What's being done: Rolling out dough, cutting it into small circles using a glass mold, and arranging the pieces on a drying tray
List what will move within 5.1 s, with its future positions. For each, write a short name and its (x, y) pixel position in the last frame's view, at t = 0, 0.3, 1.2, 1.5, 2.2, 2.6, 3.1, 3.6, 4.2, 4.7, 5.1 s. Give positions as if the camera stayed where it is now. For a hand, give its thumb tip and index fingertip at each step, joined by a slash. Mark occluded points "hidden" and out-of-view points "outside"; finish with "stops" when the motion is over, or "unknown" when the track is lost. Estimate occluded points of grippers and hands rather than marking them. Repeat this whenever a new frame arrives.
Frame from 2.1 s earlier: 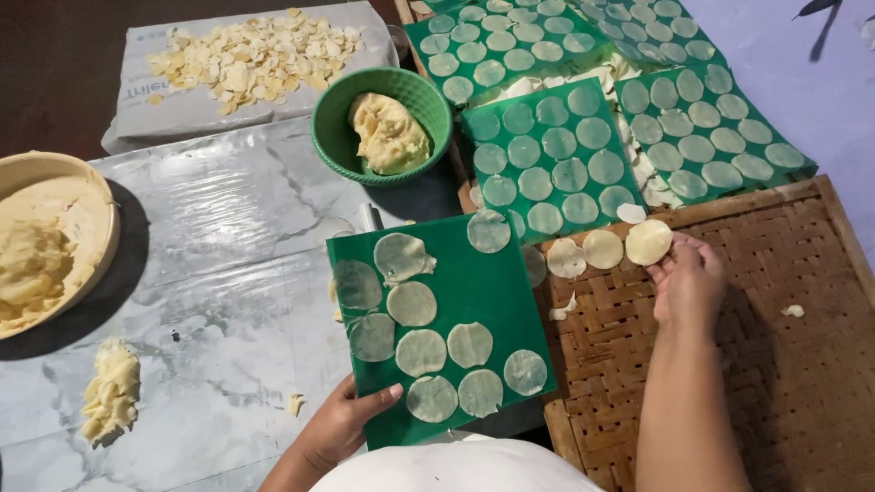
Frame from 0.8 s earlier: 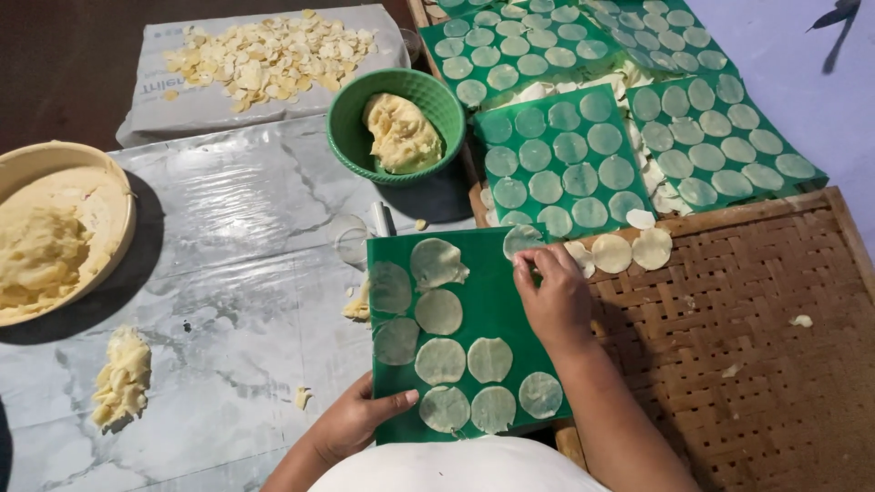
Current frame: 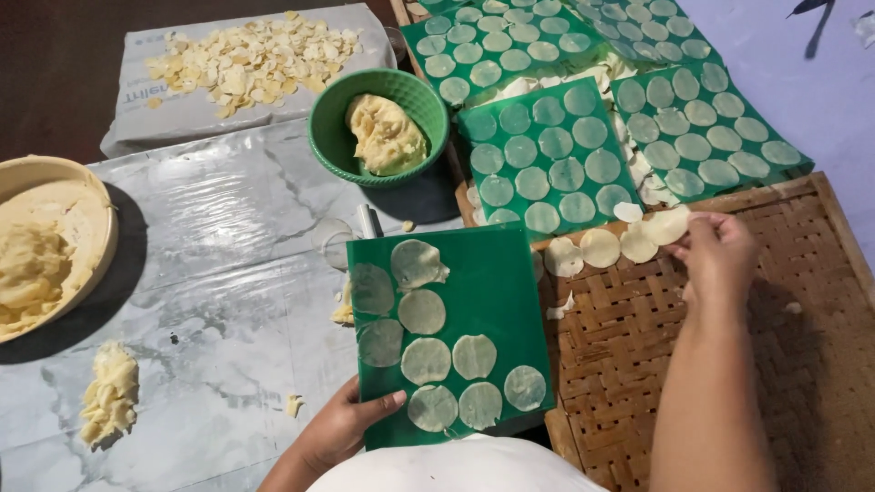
green plastic sheet: (450, 335) (446, 333) (439, 330) (443, 330) (434, 327) (409, 328) (410, 329) (401, 324) (263, 283) (315, 289) (404, 297)
thin dough circle: (666, 225) (687, 226) (676, 236) (684, 238) (675, 241) stops
thin dough circle: (473, 355) (474, 350) (467, 347) (467, 348) (457, 336) (519, 312) (528, 312) stops
thin dough circle: (524, 387) (524, 381) (520, 377) (524, 377) (506, 368) (495, 363) (498, 365) (492, 359) (389, 268) (426, 285) (494, 325)
thin dough circle: (480, 405) (480, 400) (477, 395) (479, 396) (476, 390) (456, 387) (457, 389) (451, 384) (359, 312) (394, 325) (462, 356)
thin dough circle: (425, 359) (424, 356) (418, 355) (419, 354) (416, 349) (395, 353) (395, 354) (387, 350) (272, 319) (313, 323) (391, 331)
thin dough circle: (432, 407) (432, 404) (428, 402) (430, 401) (431, 396) (409, 396) (409, 400) (401, 394) (312, 349) (347, 355) (414, 375)
thin dough circle: (422, 312) (419, 307) (409, 306) (410, 305) (405, 302) (380, 307) (382, 306) (370, 301) (231, 285) (277, 285) (370, 285)
ragged dough circle: (417, 264) (413, 260) (402, 260) (401, 259) (390, 257) (365, 262) (367, 261) (356, 255) (187, 254) (241, 252) (345, 241)
thin dough circle: (380, 342) (377, 339) (370, 340) (369, 337) (366, 335) (344, 341) (343, 342) (332, 339) (209, 337) (253, 334) (336, 328)
thin dough circle: (370, 288) (366, 286) (357, 286) (354, 285) (347, 284) (323, 290) (322, 291) (309, 287) (149, 307) (204, 299) (303, 280)
left hand: (399, 396)/(410, 380) (397, 396)/(408, 377) (392, 393)/(404, 373) (392, 393)/(404, 369) (393, 390)/(404, 365) (372, 393)/(381, 370) (371, 395)/(380, 374) (359, 392)/(368, 371) (264, 371)/(265, 341) (301, 374)/(307, 347) (371, 376)/(378, 354)
right hand: (693, 219)/(688, 218) (713, 224)/(711, 222) (707, 235)/(698, 234) (680, 250)/(711, 232) (472, 349)/(474, 343) (544, 306)/(541, 302) (556, 312)/(549, 299) (565, 321)/(565, 311) (565, 322)/(568, 312) (506, 359)/(503, 351) (483, 332)/(499, 332)

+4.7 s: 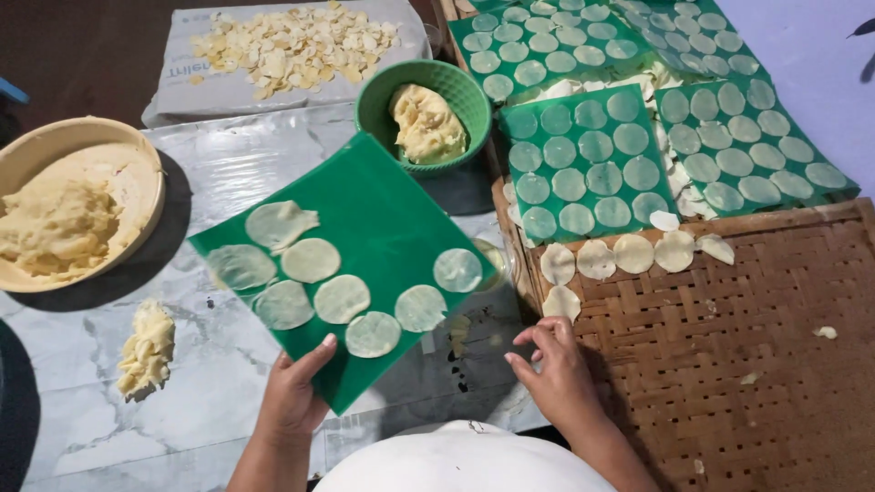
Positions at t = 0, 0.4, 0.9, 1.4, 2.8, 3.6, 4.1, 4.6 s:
green plastic sheet: (346, 267) (432, 282) (447, 291) (423, 290) (418, 292) (443, 280) (450, 292) (448, 294)
thin dough circle: (457, 271) (525, 314) (537, 327) (597, 311) (593, 292) (602, 290) stops
thin dough circle: (420, 309) (486, 344) (498, 355) (481, 350) (477, 350) (499, 334) (513, 338) (635, 291)
thin dough circle: (342, 299) (418, 314) (436, 325) (414, 321) (408, 320) (432, 308) (439, 317) (436, 322)
thin dough circle: (372, 333) (437, 358) (450, 369) (431, 364) (425, 364) (452, 352) (455, 361) (449, 367)
thin dough circle: (310, 260) (399, 267) (417, 276) (393, 274) (387, 274) (410, 263) (420, 272) (416, 276)
ragged dough circle: (279, 224) (378, 222) (400, 229) (374, 230) (368, 231) (390, 221) (402, 229) (401, 231)
thin dough circle: (284, 305) (364, 306) (380, 315) (357, 312) (352, 313) (377, 300) (387, 307) (380, 310)
thin dough circle: (241, 267) (335, 257) (356, 263) (331, 263) (324, 264) (350, 252) (361, 258) (358, 261)
left hand: (328, 347)/(333, 323) (396, 356)/(402, 335) (412, 367)/(420, 348) (390, 363)/(395, 344) (383, 364)/(388, 345) (412, 352)/(417, 329) (418, 357)/(422, 337) (410, 362)/(416, 342)
right hand: (528, 352)/(526, 344) (510, 321)/(526, 322) (518, 326)/(531, 328) (613, 307)/(612, 304) (606, 314)/(608, 284) (500, 356)/(499, 348) (527, 339)/(525, 334) (665, 289)/(658, 280)

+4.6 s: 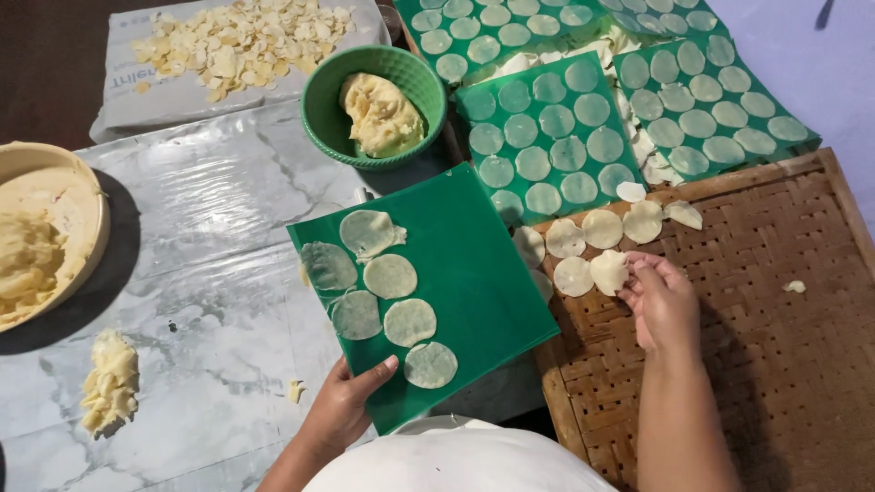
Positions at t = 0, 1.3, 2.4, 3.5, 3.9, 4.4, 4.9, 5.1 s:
green plastic sheet: (424, 291) (434, 293) (446, 298) (443, 290) (452, 290) (449, 302) (453, 301) (458, 301)
thin dough circle: (608, 272) (640, 256) stops
thin dough circle: (409, 323) (417, 320) (593, 266) (646, 260) (646, 260) hidden hidden hidden
thin dough circle: (431, 365) (437, 363) (444, 373) (448, 354) (447, 348) (670, 255) (673, 238) (669, 237)
thin dough circle: (390, 276) (399, 274) (414, 277) (409, 266) (417, 265) (420, 276) (426, 275) (431, 275)
ragged dough circle: (369, 232) (381, 231) (400, 231) (391, 222) (399, 224) (402, 233) (408, 233) (414, 233)
thin dough circle: (355, 314) (366, 312) (377, 312) (376, 301) (385, 298) (381, 310) (384, 310) (389, 309)
thin dough circle: (328, 267) (340, 261) (356, 261) (352, 251) (360, 250) (359, 259) (363, 259) (370, 259)
left hand: (390, 365)/(396, 343) (400, 361)/(407, 339) (403, 364)/(414, 346) (404, 349)/(413, 329) (413, 347)/(424, 328) (409, 361)/(418, 345) stops
right hand: (640, 266)/(633, 258) (522, 304)/(523, 297) (634, 263)/(621, 257) (515, 329)/(518, 321) (462, 365)/(459, 360) (692, 252)/(686, 248) (702, 239)/(693, 236) (697, 246)/(689, 236)

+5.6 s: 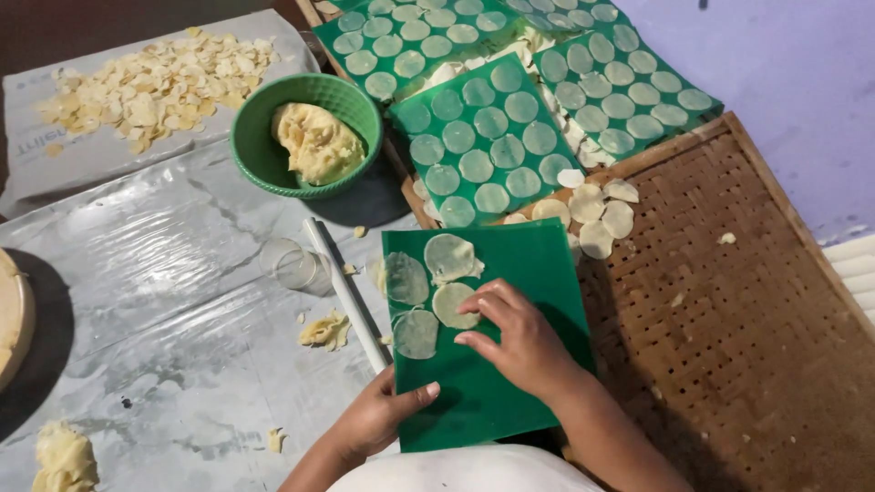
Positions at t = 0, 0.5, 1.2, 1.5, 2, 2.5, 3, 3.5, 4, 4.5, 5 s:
green plastic sheet: (489, 336) (529, 336) (521, 312) (519, 309) (532, 314) (548, 328) (556, 336) (546, 325) (542, 321) (542, 326) (546, 334)
thin dough circle: (454, 305) (504, 295) (658, 175) (636, 170) stops
ragged dough circle: (451, 257) (508, 254) (495, 237) (493, 236) (508, 234) (544, 232) (593, 231) (651, 197) (644, 205) stops
thin dough circle: (414, 333) (469, 321) (465, 297) (463, 295) (477, 291) (501, 304) (506, 312) (494, 303) (490, 301) (509, 292) (516, 298)
thin dough circle: (403, 279) (459, 269) (444, 251) (442, 252) (459, 249) (485, 259) (491, 265) (477, 259) (472, 257) (476, 258) (481, 264)
left hand: (431, 390)/(441, 373) (467, 382)/(474, 369) (465, 355)/(463, 342) (464, 353)/(463, 342) (475, 352)/(479, 344) (491, 366)/(497, 358) (495, 374)/(500, 358) (488, 366)/(492, 350) (486, 361)/(487, 349) (483, 364)/(486, 361) (483, 372)/(488, 363)
right hand: (465, 332)/(467, 312) (508, 321)/(508, 313) (680, 164)/(672, 162) (656, 166)/(649, 159) (656, 178)/(664, 159) (535, 259)/(534, 253) (628, 220)/(613, 216) (668, 198)/(662, 189) (668, 216)/(683, 196) (494, 331)/(493, 313) (497, 335)/(497, 325)

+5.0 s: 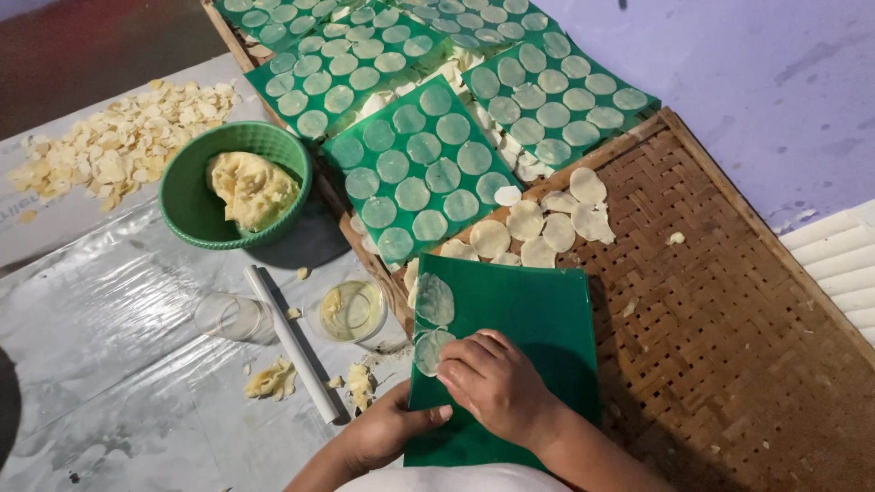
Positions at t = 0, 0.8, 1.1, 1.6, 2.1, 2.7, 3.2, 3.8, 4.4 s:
green plastic sheet: (505, 366) (475, 356) (451, 347) (450, 345) (454, 348) (510, 373) (517, 374) stops
thin dough circle: (433, 353) (593, 261) (590, 260) (588, 257) stops
thin dough circle: (433, 299) (396, 297) (368, 295) (365, 293) (371, 293) (439, 302) (446, 297) stops
left hand: (442, 414)/(449, 403) (415, 409)/(425, 396) (395, 408)/(405, 392) (394, 405)/(405, 388) (398, 403)/(408, 384) (441, 420)/(449, 408) (449, 423)/(460, 410) stops
right hand: (443, 380)/(441, 370) (612, 261)/(603, 250) (607, 263)/(597, 249) (604, 261)/(599, 243) (607, 262)/(614, 237) (461, 328)/(454, 319) (471, 281)/(472, 282) (491, 299)/(490, 282) (452, 294)/(448, 285)

